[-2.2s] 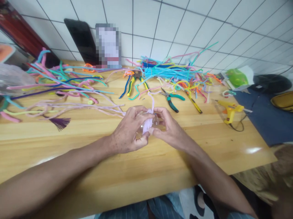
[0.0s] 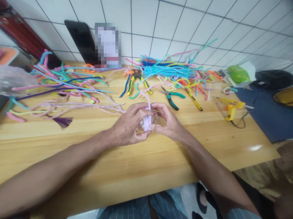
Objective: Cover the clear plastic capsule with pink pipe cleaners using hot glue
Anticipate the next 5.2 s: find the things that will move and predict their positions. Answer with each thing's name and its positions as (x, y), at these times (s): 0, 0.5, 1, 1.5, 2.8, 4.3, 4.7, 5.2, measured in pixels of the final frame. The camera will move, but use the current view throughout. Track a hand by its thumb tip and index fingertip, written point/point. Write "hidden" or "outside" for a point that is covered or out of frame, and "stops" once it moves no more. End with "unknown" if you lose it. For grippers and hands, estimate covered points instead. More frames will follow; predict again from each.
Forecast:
yellow hot glue gun: (233, 107) (233, 107) (233, 107) (233, 107) (234, 103) (190, 114) (187, 114) (185, 113)
left hand: (148, 129)/(155, 115) (148, 128)/(154, 115) (147, 130)/(155, 116) (148, 129)/(154, 113) (148, 130)/(154, 113) (144, 132)/(148, 104) (144, 132)/(147, 103) (143, 131)/(146, 102)
right hand: (147, 128)/(150, 107) (147, 126)/(149, 108) (147, 128)/(150, 108) (147, 128)/(150, 108) (225, 107)/(229, 113) (174, 124)/(170, 124) (172, 123)/(170, 126) (171, 123)/(169, 127)

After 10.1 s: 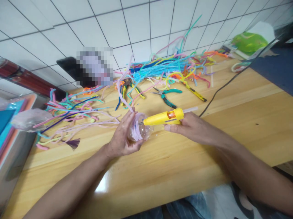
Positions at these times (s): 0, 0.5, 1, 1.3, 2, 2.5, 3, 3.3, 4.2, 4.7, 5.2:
yellow hot glue gun: (167, 117) (166, 118) (166, 118) (166, 118) (166, 118) (230, 77) (239, 88) (239, 92) stops
left hand: (143, 140)/(134, 114) (143, 140)/(134, 114) (143, 140)/(135, 113) (143, 140)/(134, 114) (143, 140)/(134, 114) (142, 138)/(135, 113) (143, 137)/(137, 114) (143, 137)/(137, 114) (146, 136)/(141, 114) (146, 137)/(141, 116) (146, 138)/(141, 121)
right hand: (164, 126)/(164, 129) (163, 127)/(166, 131) (164, 127)/(165, 130) (164, 127)/(166, 130) (164, 127)/(167, 130) (209, 90)/(211, 95) (229, 95)/(233, 99) (226, 105)/(231, 105) (148, 128)/(143, 127) (149, 128)/(141, 125) (150, 129)/(141, 124)

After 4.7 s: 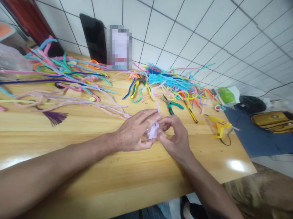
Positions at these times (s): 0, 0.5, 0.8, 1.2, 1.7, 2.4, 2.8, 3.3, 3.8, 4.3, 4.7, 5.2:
left hand: (154, 137)/(163, 116) (153, 138)/(161, 121) (152, 136)/(159, 127) (151, 136)/(159, 125) (152, 135)/(159, 124) (152, 136)/(159, 122) (151, 135)/(160, 122) (151, 137)/(159, 125) (154, 131)/(154, 113) (151, 131)/(158, 116) (153, 135)/(160, 117) (153, 134)/(160, 118)
right hand: (161, 130)/(159, 125) (161, 131)/(160, 123) (162, 132)/(159, 123) (161, 130)/(161, 123) (159, 132)/(156, 129) (157, 129)/(155, 127) (161, 127)/(161, 122) (153, 132)/(155, 116) (152, 134)/(154, 117) (149, 137)/(156, 112) (148, 137)/(156, 112) (161, 135)/(157, 116)

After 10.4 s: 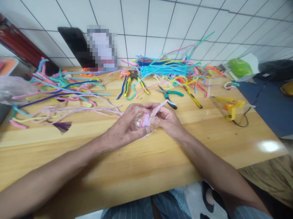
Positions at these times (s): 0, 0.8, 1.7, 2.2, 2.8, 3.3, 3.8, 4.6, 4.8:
clear plastic capsule wrapped with pink pipe cleaner: (145, 122) (145, 122) (140, 122) (140, 118) (137, 115) (141, 119) stops
yellow hot glue gun: (231, 105) (231, 105) (229, 103) (242, 93) (190, 96) (187, 106) (186, 109) (180, 115) (177, 117)
left hand: (148, 129)/(151, 114) (146, 126)/(148, 114) (141, 121)/(146, 110) (140, 118)/(143, 107) (131, 104)/(136, 100) (146, 125)/(145, 108) (147, 125)/(147, 111) (144, 126)/(142, 123) (144, 126)/(142, 123)
right hand: (148, 120)/(149, 116) (158, 110)/(156, 108) (223, 106)/(230, 108) (223, 99)/(223, 99) (180, 103)/(177, 105) (177, 113)/(176, 115) (176, 122)/(177, 119) (174, 124)/(175, 126) (172, 124)/(174, 126)

